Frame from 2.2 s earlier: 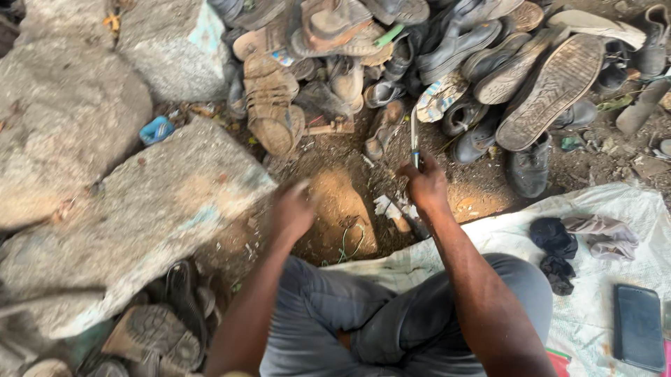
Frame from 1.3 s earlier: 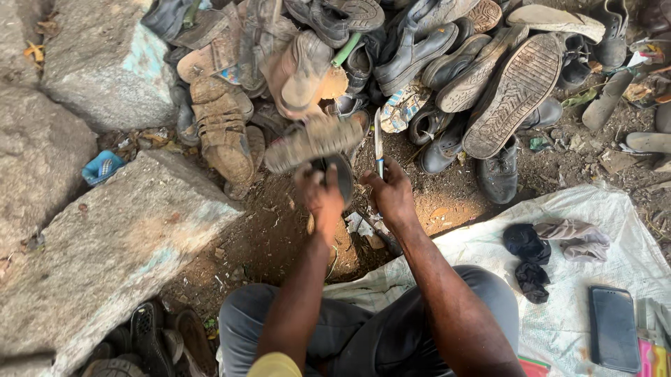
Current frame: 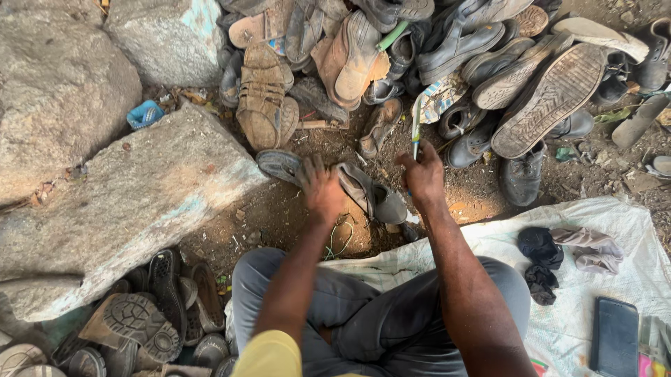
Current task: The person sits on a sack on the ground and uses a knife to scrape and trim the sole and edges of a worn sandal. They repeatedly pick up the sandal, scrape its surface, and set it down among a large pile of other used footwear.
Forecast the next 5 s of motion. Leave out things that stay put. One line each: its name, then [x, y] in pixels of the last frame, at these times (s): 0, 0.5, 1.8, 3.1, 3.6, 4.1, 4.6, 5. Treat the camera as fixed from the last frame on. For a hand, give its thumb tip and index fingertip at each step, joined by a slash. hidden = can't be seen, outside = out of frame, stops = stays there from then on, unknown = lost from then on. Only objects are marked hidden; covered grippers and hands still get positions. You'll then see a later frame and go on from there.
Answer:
knife: [415, 128] [415, 128] [364, 191] [358, 200] stops
worn gray closed-toe sandal: [372, 195] [372, 195] [341, 176] [342, 175] [343, 174] [346, 169] stops
flat dark gray sandal: [285, 167] [301, 112] [282, 48] stops
left hand: [334, 187]/[334, 167] [314, 124]/[318, 85] [340, 201]/[339, 190] [345, 195]/[343, 193] [345, 194]/[344, 190] [347, 186]/[347, 183] stops
right hand: [403, 157]/[415, 141] [404, 156]/[413, 145] [378, 208]/[382, 199] [371, 221]/[370, 199] [371, 222]/[373, 210] [361, 215]/[369, 215] [361, 214]/[367, 212] [362, 211]/[365, 207]

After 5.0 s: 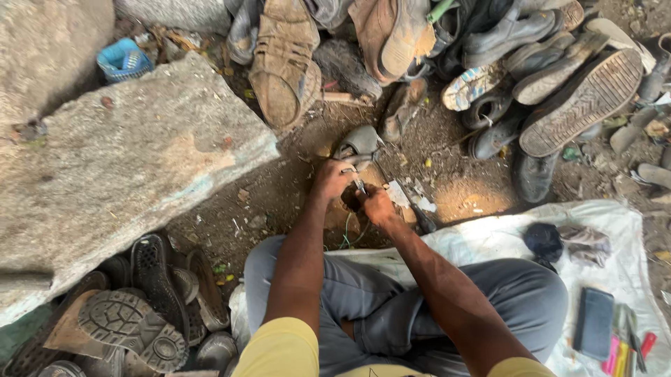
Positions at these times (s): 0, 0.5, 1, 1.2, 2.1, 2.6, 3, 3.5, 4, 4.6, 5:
knife: [360, 185] [357, 184] [349, 194] [347, 202] [351, 231] [373, 205] [359, 193] [357, 197] [355, 203] [352, 219] [360, 218]
worn gray closed-toe sandal: [352, 152] [350, 152] [348, 150] [344, 148] [347, 154] [341, 148] [340, 143] [347, 144] [350, 146] [344, 145] [350, 149]
left hand: [353, 174]/[354, 165] [353, 174]/[351, 165] [347, 167]/[346, 163] [344, 166]/[345, 161] [344, 198]/[338, 195] [351, 179]/[347, 176] [352, 174]/[345, 169] [358, 174]/[353, 174] [357, 176]/[352, 172] [353, 167]/[351, 168] [359, 195]/[361, 194]
right hand: [361, 198]/[361, 194] [359, 196]/[357, 192] [347, 206]/[349, 206] [345, 211]/[349, 209] [350, 242]/[355, 232] [384, 217]/[381, 210] [362, 200]/[367, 194] [359, 205]/[360, 203] [354, 207]/[354, 208] [352, 232]/[357, 226] [359, 223]/[362, 223]

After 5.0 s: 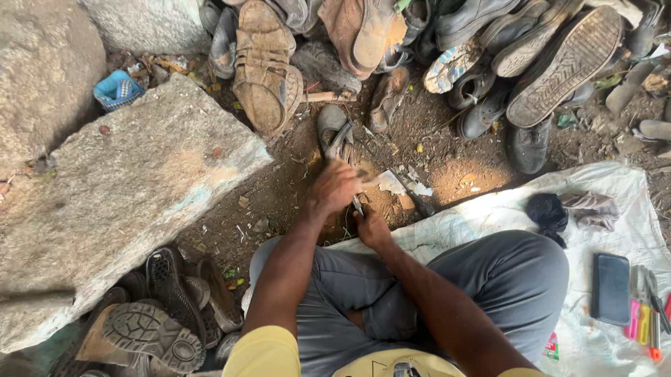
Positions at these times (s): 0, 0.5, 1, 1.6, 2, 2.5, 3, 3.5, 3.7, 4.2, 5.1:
knife: [358, 205] [361, 188] [361, 192] [360, 196] [357, 198] [357, 195] [365, 192] [366, 182] [364, 182] [360, 189] [354, 191]
worn gray closed-toe sandal: [337, 139] [326, 139] [325, 140] [321, 142] [319, 140] [324, 141] [322, 154] [310, 172] [310, 171] [312, 170] [319, 169]
left hand: [352, 182]/[354, 181] [363, 165]/[361, 164] [359, 157]/[357, 156] [353, 155]/[353, 155] [349, 153]/[350, 152] [351, 150]/[353, 150] [349, 178]/[349, 171] [353, 170]/[349, 168] [351, 165]/[345, 163] [350, 162]/[347, 162] [337, 154]/[339, 152]
right hand: [357, 210]/[361, 210] [359, 196]/[365, 192] [363, 207]/[369, 200] [360, 213]/[368, 206] [357, 216]/[365, 211] [355, 206]/[362, 203] [364, 201]/[371, 196] [367, 188]/[370, 182] [363, 190]/[371, 188] [363, 200]/[366, 195] [361, 208]/[367, 194]

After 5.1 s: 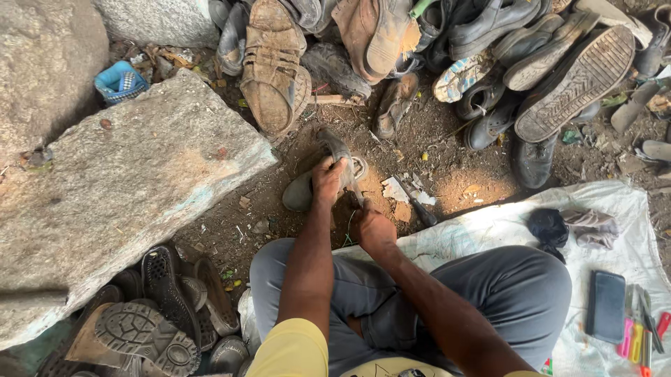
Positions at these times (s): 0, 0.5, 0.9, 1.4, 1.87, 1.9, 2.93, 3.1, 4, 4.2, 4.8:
knife: [359, 198] [357, 197] [349, 201] [364, 200] [369, 195] [370, 196] [351, 196] [353, 198] [350, 212] [349, 211] [351, 219]
worn gray closed-toe sandal: [323, 175] [324, 174] [322, 169] [324, 172] [331, 170] [332, 170] [330, 170] [333, 172] [334, 164] [334, 165] [335, 157]
left hand: [343, 161]/[344, 158] [339, 155]/[340, 158] [330, 149]/[332, 150] [352, 180]/[340, 176] [351, 177]/[341, 178] [353, 180]/[342, 177] [344, 172]/[340, 172] [347, 173]/[339, 172] [342, 163]/[337, 163] [340, 163]/[337, 163] [337, 156]/[337, 159]
right hand: [365, 216]/[371, 201] [356, 216]/[363, 200] [352, 221]/[358, 210] [368, 218]/[376, 210] [374, 212]/[379, 209] [374, 210]/[378, 207] [357, 216]/[360, 207] [353, 207]/[357, 201] [353, 228]/[355, 216] [348, 215]/[353, 207] [352, 228]/[355, 216]

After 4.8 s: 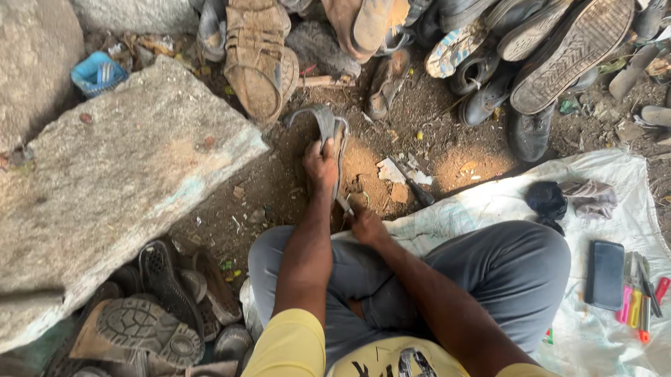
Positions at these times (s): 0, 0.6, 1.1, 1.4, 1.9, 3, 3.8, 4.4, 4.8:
knife: [346, 206] [357, 197] [357, 200] [361, 195] [357, 207] [351, 201] [376, 186] [371, 175] [369, 176]
worn gray closed-toe sandal: [328, 145] [330, 146] [328, 138] [329, 135] [329, 134] [328, 140] [315, 165] [315, 166] [315, 171]
left hand: [330, 143]/[330, 146] [356, 174]/[348, 169] [353, 160]/[343, 164] [350, 156]/[340, 158] [346, 150]/[338, 155] [339, 140]/[343, 148] [350, 175]/[345, 162] [354, 155]/[349, 150] [354, 154]/[347, 151]
right hand: [347, 215]/[350, 203] [359, 205]/[362, 199] [360, 211]/[366, 212] [364, 204]/[370, 200] [359, 219]/[363, 211] [347, 206]/[354, 202] [383, 195]/[388, 196] [373, 190]/[377, 189] [378, 188]/[380, 195]

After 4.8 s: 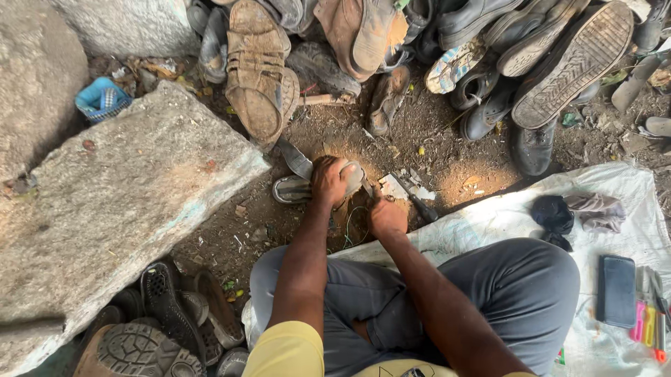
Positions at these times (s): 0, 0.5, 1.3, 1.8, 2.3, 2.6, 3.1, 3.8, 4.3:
knife: [368, 187] [365, 199] [362, 204] [351, 210] [344, 221] [355, 212] [368, 193] [352, 183] [363, 202]
worn gray closed-toe sandal: [313, 183] [318, 183] [318, 181] [317, 180] [319, 177] [327, 178] [330, 173] [332, 167] [327, 175]
left hand: [352, 166]/[345, 163] [350, 164]/[345, 162] [349, 161]/[344, 157] [344, 155]/[340, 156] [332, 144]/[332, 150] [346, 193]/[331, 172] [339, 169]/[329, 167] [339, 160]/[329, 156] [316, 143]/[310, 144]
right hand: [377, 200]/[379, 206] [373, 214]/[376, 220] [369, 227]/[374, 208] [353, 225]/[357, 213] [346, 236]/[349, 221] [357, 226]/[361, 213] [372, 208]/[378, 201] [355, 198]/[359, 190] [373, 215]/[382, 218]

